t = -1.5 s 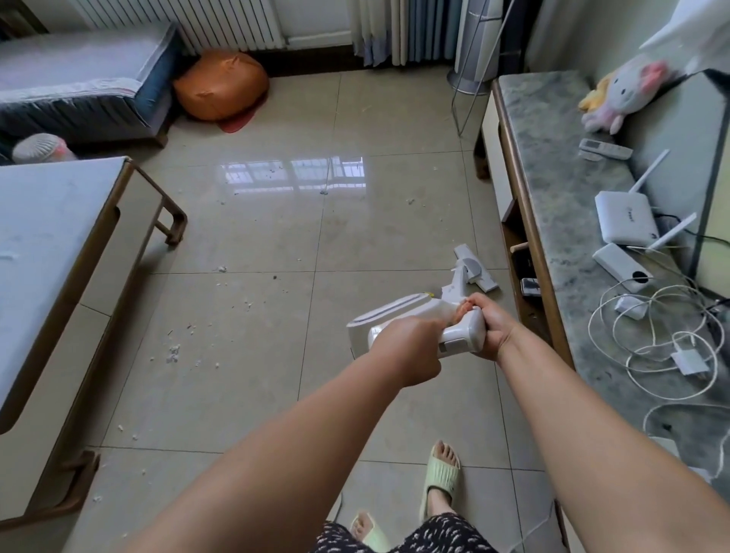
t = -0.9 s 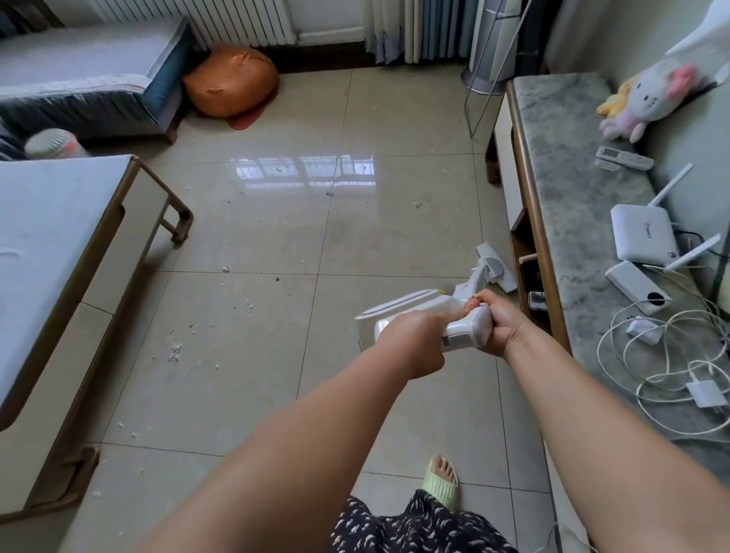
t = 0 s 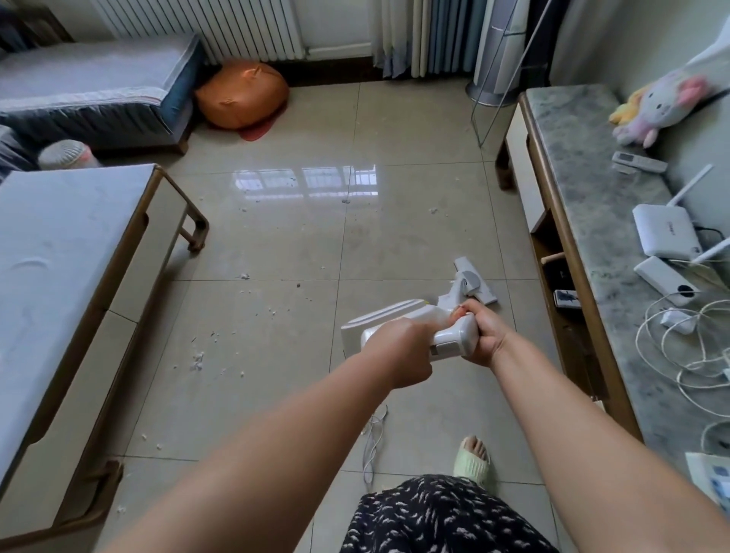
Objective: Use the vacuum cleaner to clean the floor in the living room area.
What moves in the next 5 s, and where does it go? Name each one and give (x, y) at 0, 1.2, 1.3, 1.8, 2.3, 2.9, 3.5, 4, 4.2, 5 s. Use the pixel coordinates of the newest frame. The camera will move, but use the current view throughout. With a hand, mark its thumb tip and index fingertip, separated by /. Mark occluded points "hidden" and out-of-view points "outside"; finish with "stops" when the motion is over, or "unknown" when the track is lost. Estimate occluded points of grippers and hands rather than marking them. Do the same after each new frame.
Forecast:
white corded stick vacuum cleaner: (425, 316) (486, 243) (477, 246) (391, 261) (398, 255) (450, 225) (450, 217) (368, 224) (349, 226) (399, 210)
left hand: (425, 352)/(438, 339) (485, 270)/(490, 265) (475, 274)/(480, 268) (394, 285)/(403, 273) (397, 281)/(406, 272) (446, 248)/(456, 242) (448, 236)/(453, 232) (366, 242)/(374, 232) (345, 245)/(354, 236) (392, 231)/(404, 224)
right hand: (452, 307)/(465, 311) (509, 240)/(522, 239) (500, 240)/(511, 241) (416, 256)/(426, 255) (425, 252)/(435, 252) (473, 222)/(483, 222) (469, 214)/(478, 213) (394, 225)/(396, 219) (375, 226)/(380, 223) (422, 208)/(429, 207)

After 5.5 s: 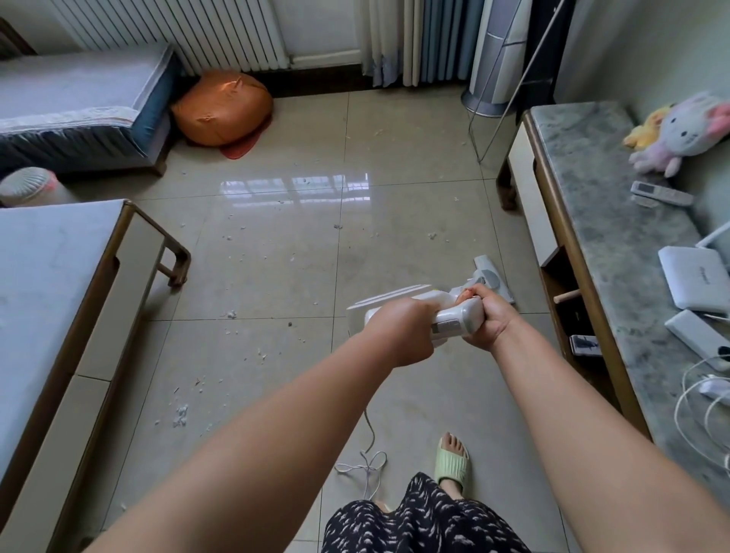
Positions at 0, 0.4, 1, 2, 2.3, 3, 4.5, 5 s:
white corded stick vacuum cleaner: (432, 300) (407, 306) (439, 268) (437, 258) (398, 292) (396, 287) (376, 293) (264, 399)
left hand: (434, 331)/(440, 320) (408, 342)/(418, 326) (441, 297)/(452, 282) (442, 284)/(444, 273) (401, 324)/(406, 313) (399, 316)/(409, 300) (385, 321)/(388, 307) (269, 440)/(269, 419)
right hand: (457, 289)/(469, 293) (433, 293)/(443, 297) (464, 259)/(472, 261) (454, 243)/(462, 242) (418, 279)/(428, 280) (426, 277)/(432, 274) (398, 274)/(406, 275) (289, 370)/(293, 368)

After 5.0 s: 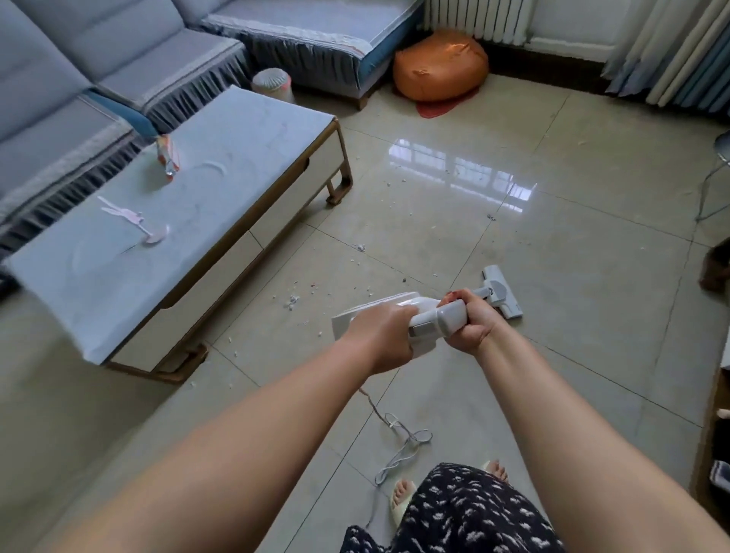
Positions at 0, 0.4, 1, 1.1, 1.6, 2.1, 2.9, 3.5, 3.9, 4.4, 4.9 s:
white corded stick vacuum cleaner: (419, 306) (380, 390) (389, 537) outside outside outside (464, 472) (500, 391) (488, 337) (468, 280) (483, 239)
left hand: (414, 335)/(419, 321) (376, 432)/(376, 419) outside outside outside outside (492, 539)/(494, 497) (531, 442)/(531, 416) (514, 374)/(512, 353) (484, 308)/(487, 292) (500, 262)/(502, 247)
right hand: (442, 297)/(450, 296) (398, 363)/(410, 365) (404, 476)/(413, 487) (389, 501)/(400, 515) outside outside (489, 451)/(496, 458) (521, 382)/(526, 382) (510, 330)/(515, 330) (493, 279)/(496, 277) (505, 240)/(509, 237)

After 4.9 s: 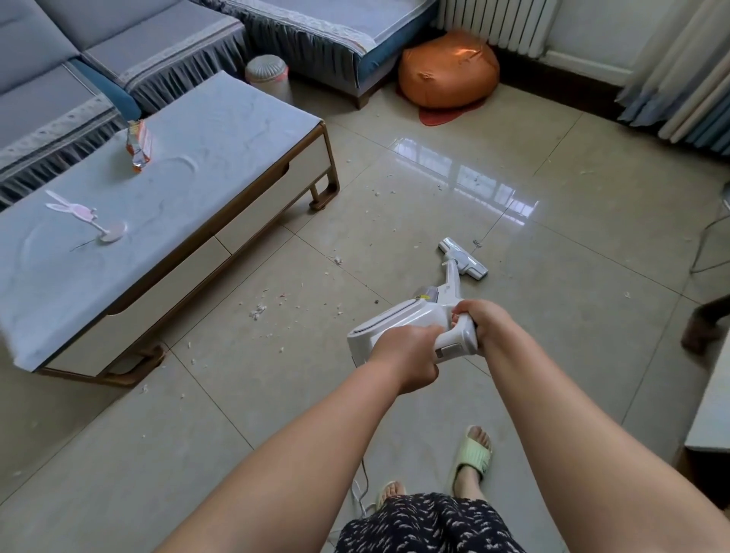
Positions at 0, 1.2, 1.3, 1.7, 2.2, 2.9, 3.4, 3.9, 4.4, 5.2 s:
white corded stick vacuum cleaner: (424, 317) (536, 197) (535, 184) (538, 154) (561, 141) (604, 147) (569, 167) (539, 209) (563, 269) (534, 347)
left hand: (433, 353)/(440, 333) (546, 218)/(550, 209) (544, 203)/(550, 196) (545, 168)/(551, 163) (569, 156)/(577, 150) (621, 162)/(625, 157) (579, 189)/(585, 182) (548, 233)/(553, 225) (579, 301)/(585, 289) (547, 395)/(552, 379)
right hand: (452, 316)/(455, 316) (552, 205)/(556, 200) (553, 193)/(556, 188) (557, 166)/(559, 160) (575, 146)/(577, 148) (620, 143)/(624, 151) (587, 166)/(599, 166) (561, 206)/(571, 209) (582, 262)/(596, 265) (555, 335)/(569, 338)

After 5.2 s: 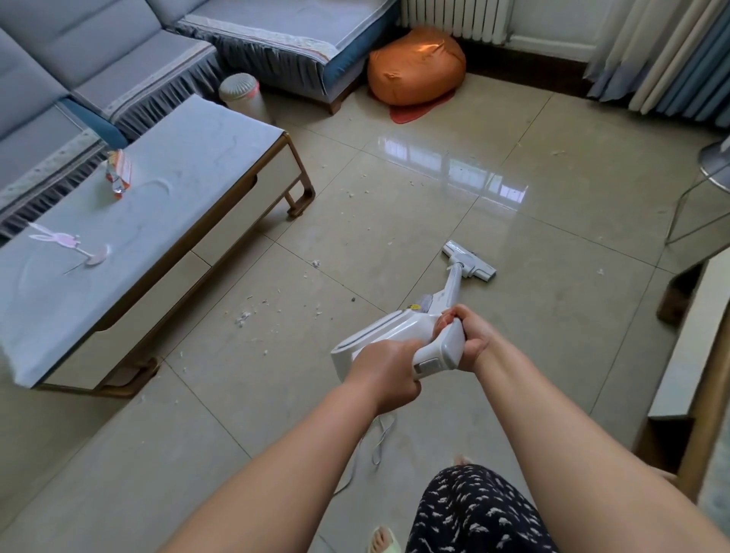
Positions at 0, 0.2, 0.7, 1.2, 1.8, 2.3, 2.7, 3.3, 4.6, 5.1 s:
white corded stick vacuum cleaner: (413, 327) (380, 357) (298, 454) (259, 498) (363, 419) (412, 384) (351, 425) outside (322, 459) outside
left hand: (416, 369)/(423, 355) (381, 403)/(387, 389) (290, 514)/(290, 507) outside (364, 477)/(376, 453) (418, 436)/(428, 415) (351, 484)/(358, 467) outside (316, 520)/(332, 497) outside
right hand: (439, 315)/(450, 316) (407, 343)/(418, 346) (329, 436)/(340, 439) (297, 484)/(307, 490) (398, 403)/(408, 411) (444, 368)/(456, 372) (384, 408)/(396, 409) (252, 545)/(261, 551) (362, 439)/(369, 447) (227, 548)/(247, 543)

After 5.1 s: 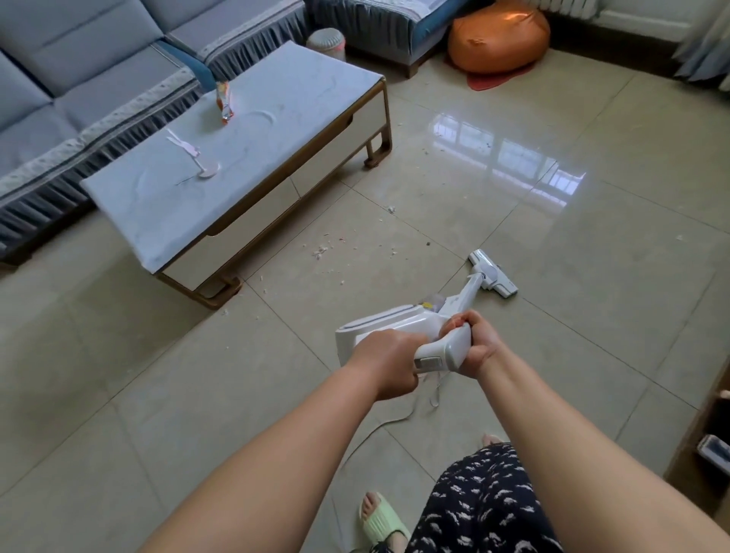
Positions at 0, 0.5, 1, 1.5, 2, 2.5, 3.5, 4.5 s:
white corded stick vacuum cleaner: (417, 324) (319, 379) (346, 329) (314, 298) (163, 329) (147, 324) (242, 212) (82, 247)
left hand: (415, 363)/(426, 352) (304, 424)/(326, 410) (333, 369)/(351, 357) (298, 328)/(321, 315) (140, 361)/(165, 353) (123, 354)/(140, 349) (226, 230)/(245, 227) (53, 268)/(73, 263)
right hand: (451, 318)/(463, 320) (348, 375)/(367, 379) (375, 331)/(391, 333) (336, 296)/(353, 300) (179, 331)/(203, 334) (161, 331)/(194, 334) (252, 211)/(274, 219) (106, 254)/(107, 255)

